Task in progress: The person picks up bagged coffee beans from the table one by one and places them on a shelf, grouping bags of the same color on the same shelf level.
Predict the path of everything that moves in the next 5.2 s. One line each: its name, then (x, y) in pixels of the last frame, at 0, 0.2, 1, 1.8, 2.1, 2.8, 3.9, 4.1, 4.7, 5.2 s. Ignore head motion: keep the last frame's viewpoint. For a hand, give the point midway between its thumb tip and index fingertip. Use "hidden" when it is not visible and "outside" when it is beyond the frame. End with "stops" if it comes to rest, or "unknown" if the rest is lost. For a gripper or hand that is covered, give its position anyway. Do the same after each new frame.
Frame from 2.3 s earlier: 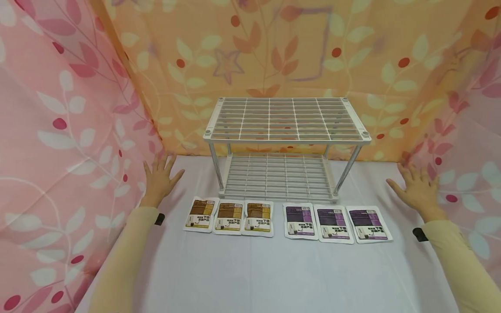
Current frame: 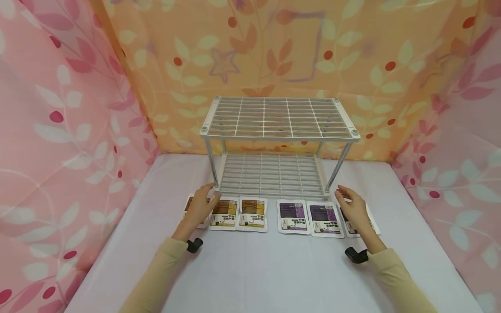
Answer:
yellow and white coffee bag: (252, 214) (252, 214) (252, 214) (252, 214) (252, 214) (253, 213) (267, 201) (271, 200) (281, 196) (289, 188)
left hand: (217, 189) (222, 193) (234, 201) (240, 208) (242, 207) (244, 211) (259, 202) (263, 201) (272, 198) (279, 193)
right hand: (338, 189) (326, 190) (296, 197) (271, 208) (267, 211) (264, 214) (279, 205) (282, 204) (293, 200) (300, 196)

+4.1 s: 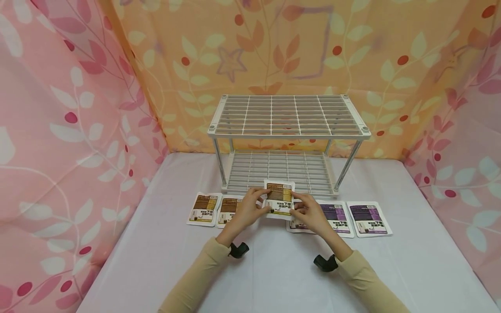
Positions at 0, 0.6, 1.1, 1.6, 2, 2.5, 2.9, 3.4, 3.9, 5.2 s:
yellow and white coffee bag: (279, 199) (288, 195) (297, 187) (306, 177) (315, 167) (323, 159) (325, 149) (330, 142) (334, 131) (338, 119)
left hand: (270, 200) (280, 197) (287, 192) (296, 184) (302, 177) (309, 169) (314, 161) (319, 154) (323, 144) (332, 125)
right hand: (290, 203) (301, 199) (308, 195) (319, 186) (326, 179) (335, 170) (340, 162) (343, 155) (348, 146) (353, 125)

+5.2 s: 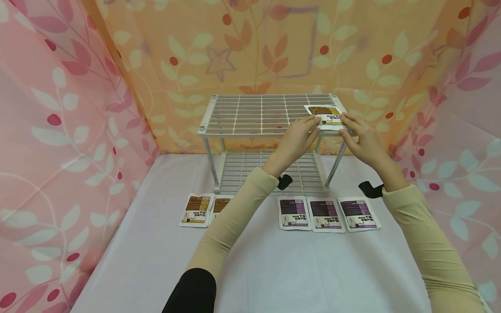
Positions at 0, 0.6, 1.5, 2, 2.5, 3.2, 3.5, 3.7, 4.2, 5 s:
left hand: (321, 123) (322, 122) (308, 131) (300, 140) (292, 148) (271, 160) (261, 166) (255, 172) (244, 184) (232, 198)
right hand: (342, 123) (343, 121) (329, 130) (321, 138) (309, 145) (282, 158) (271, 166) (267, 170) (256, 185) (242, 201)

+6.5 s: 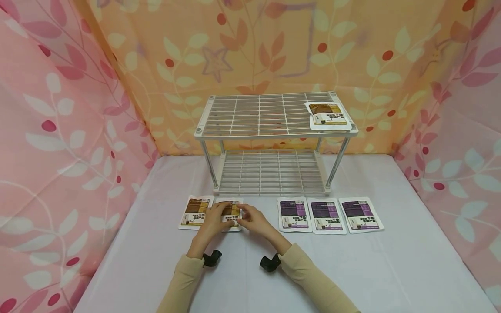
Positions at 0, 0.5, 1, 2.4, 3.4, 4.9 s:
yellow and white coffee bag: (229, 214) (234, 212) (238, 208) (253, 194) (261, 186) (268, 166)
left hand: (231, 214) (231, 214) (231, 211) (248, 201) (255, 195) (262, 179)
right hand: (236, 214) (240, 216) (246, 213) (263, 203) (271, 197) (279, 180)

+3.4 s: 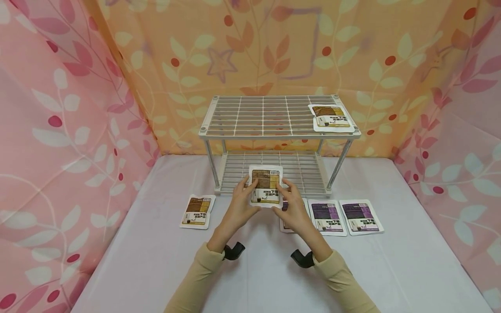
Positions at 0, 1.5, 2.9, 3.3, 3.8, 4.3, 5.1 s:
yellow and white coffee bag: (265, 186) (274, 165) (274, 136) (275, 130) (276, 122) stops
left hand: (258, 195) (265, 179) (269, 150) (270, 142) (272, 134) (273, 129) (272, 124)
right hand: (273, 197) (282, 181) (286, 152) (286, 144) (288, 133) (288, 127) (287, 125)

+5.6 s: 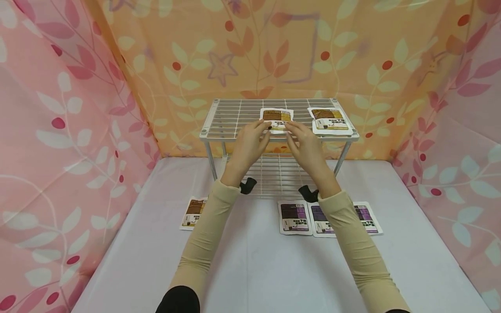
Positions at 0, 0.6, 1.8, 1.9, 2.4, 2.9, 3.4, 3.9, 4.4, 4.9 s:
left hand: (270, 127) (270, 132) (250, 157) (247, 159) (232, 173) (220, 183) (213, 191) (205, 198) (195, 205) (194, 210)
right hand: (285, 129) (280, 135) (254, 163) (251, 165) (235, 182) (228, 195) (223, 204) (219, 210) (214, 216) (210, 221)

